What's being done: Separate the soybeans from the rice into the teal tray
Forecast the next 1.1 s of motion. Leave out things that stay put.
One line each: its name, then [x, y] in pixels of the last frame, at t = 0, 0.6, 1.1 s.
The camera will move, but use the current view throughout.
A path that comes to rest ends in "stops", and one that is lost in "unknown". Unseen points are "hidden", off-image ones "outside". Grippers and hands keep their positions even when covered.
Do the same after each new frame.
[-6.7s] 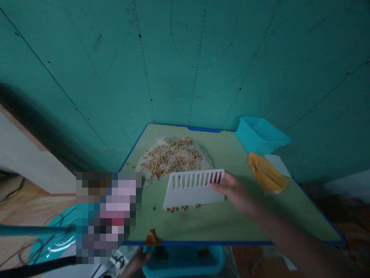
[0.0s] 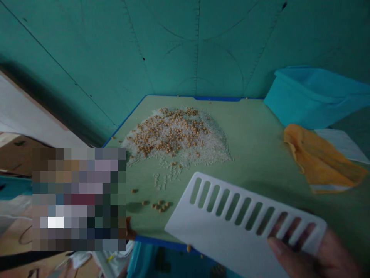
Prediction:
white slotted plastic scraper: hidden [242, 235] [264, 207]

